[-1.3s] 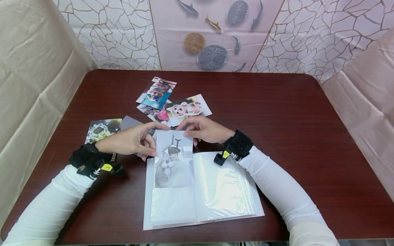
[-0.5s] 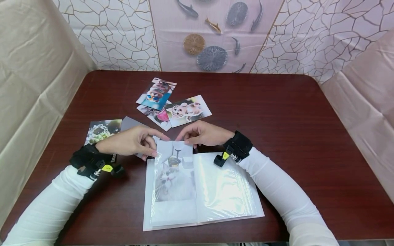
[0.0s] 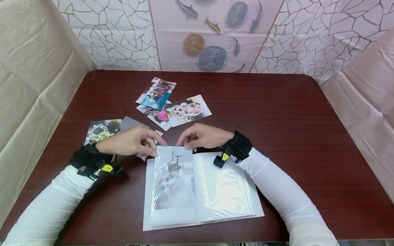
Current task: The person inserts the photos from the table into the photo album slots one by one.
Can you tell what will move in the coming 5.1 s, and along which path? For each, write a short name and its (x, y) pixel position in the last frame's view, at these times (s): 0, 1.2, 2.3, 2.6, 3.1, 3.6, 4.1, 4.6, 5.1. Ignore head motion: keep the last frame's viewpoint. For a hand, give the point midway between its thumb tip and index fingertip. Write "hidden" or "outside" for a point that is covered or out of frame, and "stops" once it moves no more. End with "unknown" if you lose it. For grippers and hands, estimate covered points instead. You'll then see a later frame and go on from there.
pale photo of a white cat: (174, 177) (173, 190) (172, 187) stops
green succulent photo: (102, 139) (102, 139) (102, 139) (102, 139) (102, 139) (102, 139) (103, 142) (108, 133) (145, 130)
left hand: (166, 150) (164, 156) (162, 157) (161, 146) (136, 126) (113, 122) (109, 126) (112, 113) (138, 109)
right hand: (186, 147) (185, 156) (195, 151) (205, 153) (214, 153) (215, 153) (215, 152) (216, 154) (222, 153)

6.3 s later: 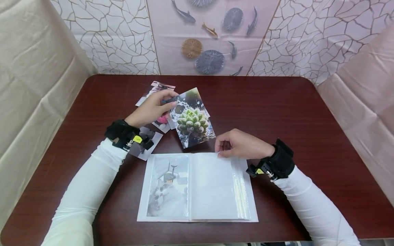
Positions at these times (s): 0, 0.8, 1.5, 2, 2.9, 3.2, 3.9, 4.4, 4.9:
green succulent photo: (191, 119) (194, 119) (198, 115) (196, 121) (206, 124) (211, 125) (211, 126) (209, 125) (210, 128)
white photo album with clear sleeves: (191, 187) (194, 180) stops
left hand: (182, 101) (180, 107) (181, 108) (184, 105) (196, 103) (198, 108) (201, 118) (199, 118) (201, 113)
right hand: (221, 156) (224, 148) (228, 147) (228, 146) (226, 140) (228, 141) (226, 137) stops

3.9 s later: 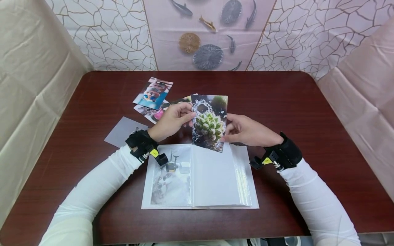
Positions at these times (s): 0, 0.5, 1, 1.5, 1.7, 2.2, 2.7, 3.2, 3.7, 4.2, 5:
green succulent photo: (209, 123) (207, 122) (208, 125) (208, 131) (208, 133) (207, 135) (208, 138) (208, 141) (210, 145) (211, 151) (213, 157)
left hand: (199, 114) (197, 114) (199, 109) (198, 115) (198, 118) (199, 119) (199, 121) (200, 124) (201, 126) (201, 129) (201, 133)
right hand: (225, 134) (225, 134) (224, 135) (224, 135) (223, 131) (222, 121) (221, 123) (221, 126) (221, 128) (222, 131) (221, 134)

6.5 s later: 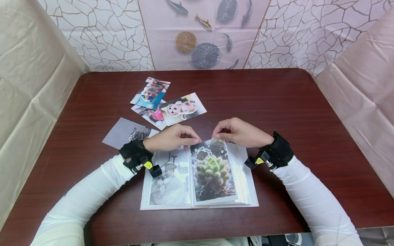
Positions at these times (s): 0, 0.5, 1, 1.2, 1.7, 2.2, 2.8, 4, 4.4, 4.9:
gray cat photo: (130, 137) (130, 137) (130, 137) (130, 137) (130, 137) (130, 137) (130, 137) (134, 132) (134, 127) (137, 125)
left hand: (203, 142) (203, 144) (182, 116) (169, 105) (147, 98) (142, 107) (134, 119) (130, 121) (131, 115) (133, 115)

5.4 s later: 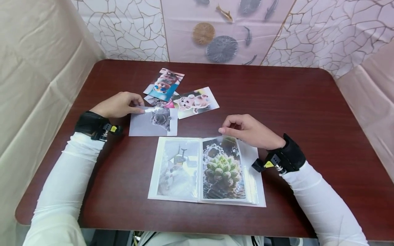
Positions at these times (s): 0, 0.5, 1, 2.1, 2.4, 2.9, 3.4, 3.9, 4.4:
green succulent photo: (222, 168) (206, 164) hidden hidden hidden hidden hidden hidden hidden
gray cat photo: (154, 122) (154, 123) (154, 124) (170, 102) (181, 102) (185, 103) (172, 136) (179, 136) (198, 110)
left hand: (148, 110) (148, 112) (148, 113) (158, 105) (167, 110) (173, 114) (169, 112) (175, 111) (176, 131)
right hand: (226, 133) (206, 133) (196, 149) (193, 125) (198, 117) (201, 107) (200, 108) (196, 132) (213, 110)

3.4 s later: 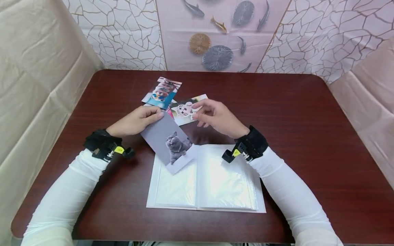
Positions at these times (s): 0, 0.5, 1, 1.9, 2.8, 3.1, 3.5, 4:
gray cat photo: (170, 142) (177, 142) (195, 116) (196, 116) (195, 117) (196, 117) (196, 117) (192, 116)
left hand: (167, 119) (173, 118) (174, 137) (176, 147) (177, 150) (180, 146) (181, 148) (173, 149)
right hand: (197, 114) (194, 137) (209, 116) stops

